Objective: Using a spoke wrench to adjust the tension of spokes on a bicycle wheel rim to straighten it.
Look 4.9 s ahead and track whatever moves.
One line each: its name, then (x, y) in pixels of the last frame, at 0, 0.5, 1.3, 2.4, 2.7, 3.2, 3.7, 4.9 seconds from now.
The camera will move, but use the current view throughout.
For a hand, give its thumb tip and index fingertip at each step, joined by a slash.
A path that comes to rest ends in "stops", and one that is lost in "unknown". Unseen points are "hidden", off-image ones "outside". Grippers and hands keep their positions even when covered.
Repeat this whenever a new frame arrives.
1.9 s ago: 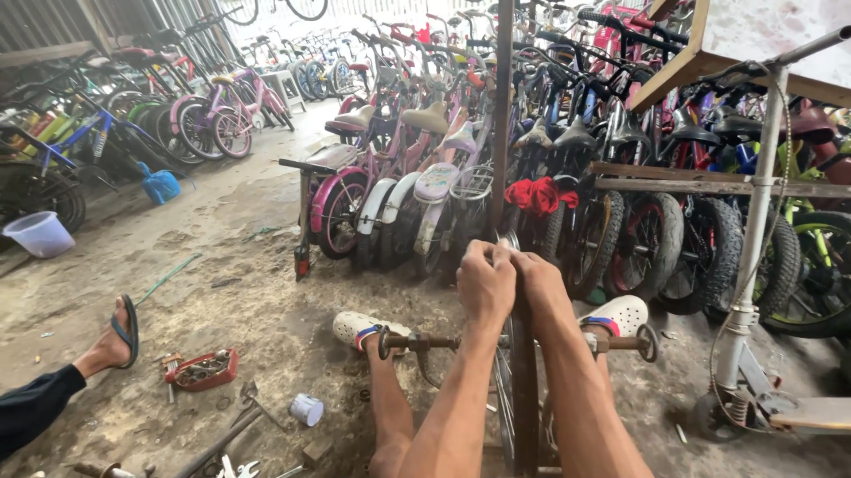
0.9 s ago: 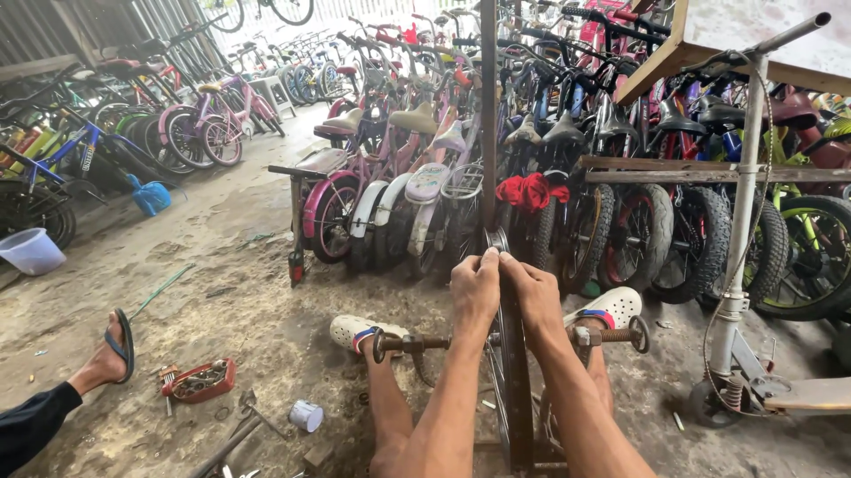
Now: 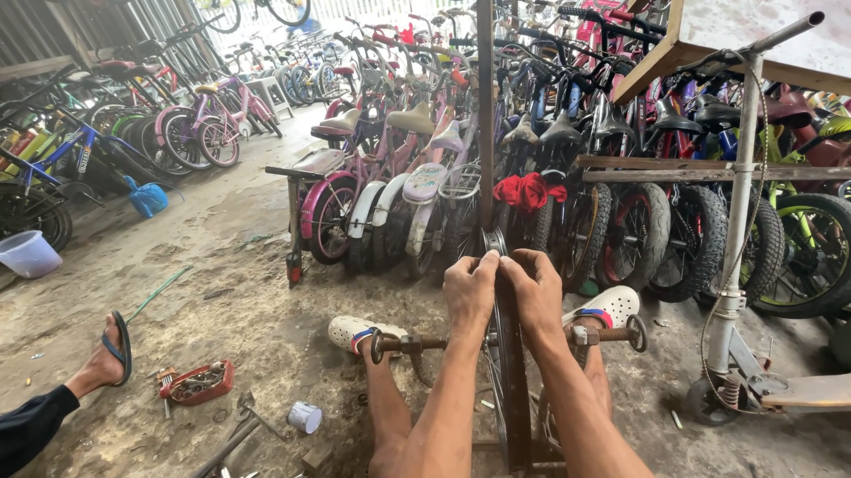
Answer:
right hand: (509, 258)/(512, 253) (511, 254)/(503, 266) stops

